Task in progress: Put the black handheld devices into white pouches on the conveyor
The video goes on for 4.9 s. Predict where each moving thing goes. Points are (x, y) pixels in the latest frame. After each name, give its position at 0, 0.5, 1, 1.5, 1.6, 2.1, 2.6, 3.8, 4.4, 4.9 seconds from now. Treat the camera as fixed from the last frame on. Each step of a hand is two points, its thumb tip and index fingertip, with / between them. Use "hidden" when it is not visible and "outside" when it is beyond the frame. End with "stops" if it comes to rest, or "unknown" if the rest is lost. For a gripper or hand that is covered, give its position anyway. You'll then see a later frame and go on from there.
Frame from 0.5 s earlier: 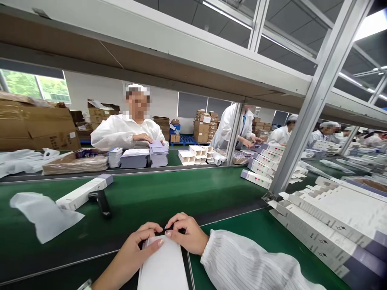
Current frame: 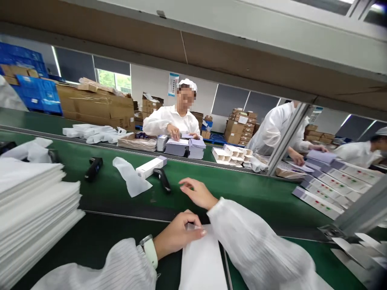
black handheld device: (163, 179) (199, 182) (235, 190) (259, 181) (267, 187) hidden hidden hidden hidden hidden
black handheld device: (94, 168) (94, 168) (94, 168) (94, 168) (94, 168) (94, 168) (94, 168) (94, 168) (179, 177) (207, 185)
white pouch: (203, 260) (194, 255) (240, 254) (260, 229) (259, 234) (233, 215) (226, 193) (259, 198) stops
white pouch: hidden hidden hidden hidden hidden (206, 259) (206, 259) (200, 245) (196, 258) (203, 256)
left hand: (205, 231)/(201, 234) (203, 234)/(200, 234) (202, 220)/(196, 225) (214, 181)/(211, 185) (215, 178)/(211, 183) (209, 159)/(208, 157) (202, 226)/(197, 223) (203, 224)/(197, 229) (202, 228)/(199, 228) (199, 209)/(195, 215)
right hand: (180, 188)/(177, 184) (199, 178)/(203, 165) (215, 180)/(214, 169) (220, 183)/(213, 185) (229, 176)/(215, 187) (201, 220)/(197, 188) (222, 181)/(227, 173) (205, 228)/(206, 230) (179, 181)/(181, 172) (205, 181)/(205, 169)

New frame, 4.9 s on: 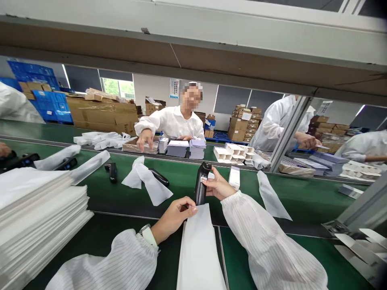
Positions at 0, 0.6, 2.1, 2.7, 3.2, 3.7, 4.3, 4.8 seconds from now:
black handheld device: (160, 177) (160, 177) (195, 178) (217, 169) (214, 176) hidden hidden hidden
white pouch: (200, 248) (214, 230) (293, 189) stops
white pouch: hidden hidden (202, 244) (228, 247) (255, 231) (250, 177) (309, 190) (309, 190)
white pouch: hidden hidden hidden hidden hidden (198, 239) (200, 235) (201, 230)
left hand: (198, 206)/(195, 212) (203, 173)/(202, 172) (200, 211)/(194, 218) (204, 201)/(199, 213) (209, 180)/(210, 188) (203, 208)/(200, 199) (193, 215)/(187, 221) (202, 215)/(191, 219)
right hand: (203, 180)/(204, 168) (206, 208)/(195, 192) (198, 181)/(197, 174) (222, 163)/(226, 150) (221, 165)/(211, 173) (233, 155)/(224, 160) (198, 221)/(198, 216) (208, 201)/(207, 205)

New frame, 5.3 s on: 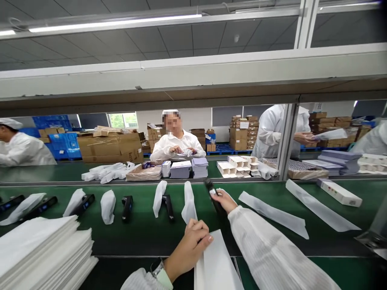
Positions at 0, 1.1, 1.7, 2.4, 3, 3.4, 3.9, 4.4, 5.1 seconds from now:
black handheld device: (168, 207) (168, 207) (168, 207) (168, 207) (223, 195) (217, 210) (220, 201) hidden hidden
black handheld device: (127, 208) (127, 208) (127, 208) (127, 208) (127, 208) (127, 208) (127, 208) (127, 208) (222, 203)
white pouch: (218, 262) (233, 203) (345, 206) stops
white pouch: hidden (214, 269) (213, 268) (215, 271) (216, 271) (220, 268) (217, 267) (214, 256) hidden
left hand: (215, 237)/(207, 250) (207, 224)/(206, 227) (209, 249)/(207, 242) (216, 259)/(208, 260) (221, 254)/(213, 253) (219, 247)/(211, 247) (221, 246)/(213, 246) (209, 213)/(206, 219) (210, 275)/(204, 259)

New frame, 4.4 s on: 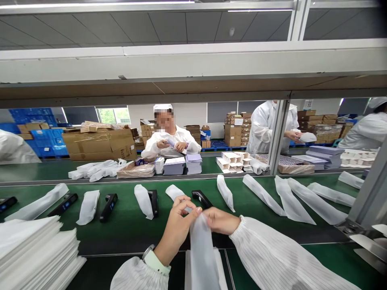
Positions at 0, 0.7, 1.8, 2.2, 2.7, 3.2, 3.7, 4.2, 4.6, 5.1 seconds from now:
black handheld device: (202, 199) (215, 198) (213, 198) (204, 207) hidden hidden hidden hidden hidden hidden
black handheld device: (154, 202) (154, 202) (154, 202) (154, 202) (154, 202) (154, 202) (219, 178) (203, 208) (200, 212) hidden
white pouch: (203, 250) hidden (300, 204) stops
white pouch: hidden (205, 272) (205, 271) (205, 266) (205, 257) (225, 244) (248, 228) (275, 210) stops
white pouch: hidden hidden hidden hidden hidden (206, 272) (206, 267) (205, 273) (204, 268) (218, 218)
left hand: (200, 208)/(197, 214) (200, 267)/(195, 252) (206, 242)/(203, 246) (205, 229)/(198, 239) (195, 208)/(196, 210) (204, 256)/(196, 249) (204, 241)/(202, 251) (203, 246)/(198, 247) (202, 233)/(197, 243) (199, 231)/(200, 227)
right hand: (204, 222)/(201, 229) (215, 193)/(214, 187) (213, 187)/(221, 174) (201, 200)/(204, 194) (207, 215)/(207, 220) (219, 190)/(216, 184) (222, 184)/(224, 173) (206, 201)/(213, 181) (200, 207)/(203, 201) (224, 183)/(220, 190)

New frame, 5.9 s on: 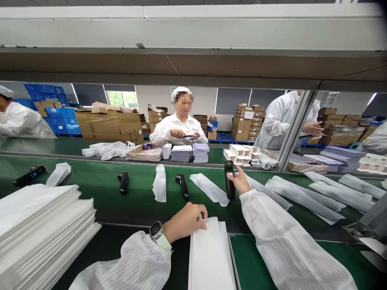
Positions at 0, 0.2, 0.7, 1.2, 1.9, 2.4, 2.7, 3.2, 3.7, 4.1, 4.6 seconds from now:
black handheld device: (230, 180) (220, 184) (210, 191) hidden hidden hidden hidden hidden hidden hidden hidden
black handheld device: (182, 186) (182, 186) (182, 186) (182, 186) (210, 180) (221, 179) (216, 188) (215, 191) (207, 196) hidden hidden
white pouch: (209, 255) (210, 255) (216, 249) (217, 245) (238, 222) (254, 204) (263, 194) stops
white pouch: hidden hidden hidden hidden (208, 245) (209, 246) (211, 248) (209, 246) (195, 239) (192, 242) (191, 240)
left hand: (209, 225)/(207, 224) (209, 223)/(203, 226) (212, 213)/(203, 220) (205, 194)/(202, 197) (209, 238)/(202, 227) (208, 225)/(207, 225) (211, 221)/(205, 227) (210, 213)/(208, 217) (204, 195)/(202, 200) (204, 195)/(204, 200) (202, 191)/(202, 197)
right hand: (226, 175)/(230, 164) (218, 175)/(225, 162) (207, 184)/(210, 178) (209, 209)/(209, 211) (211, 185)/(210, 179) (220, 172)/(226, 164) (215, 180)/(221, 166) (213, 184)/(218, 173) (211, 191)/(211, 194) (209, 207)/(206, 210) (201, 220)/(201, 226)

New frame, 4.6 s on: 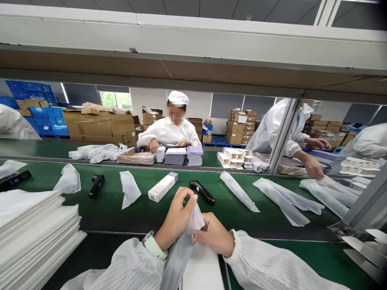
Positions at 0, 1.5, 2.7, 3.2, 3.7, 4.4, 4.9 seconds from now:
black handheld device: (203, 192) (221, 188) hidden hidden hidden hidden hidden
black handheld device: (97, 186) (97, 186) (97, 186) (97, 186) (160, 187) (197, 187) (191, 202)
white pouch: (203, 268) (201, 267) (208, 254) (203, 196) (213, 191) stops
left hand: (195, 195)/(195, 201) (197, 246)/(189, 242) (200, 204)/(195, 212) (201, 234)/(191, 238) (196, 249)/(190, 240) (201, 234)/(195, 233) (201, 235)/(195, 230)
right hand: (193, 224)/(194, 231) (219, 183)/(225, 174) (201, 204)/(199, 218) (205, 169)/(207, 174) (170, 199)/(173, 195) (204, 182)/(211, 164) (202, 187)/(209, 171)

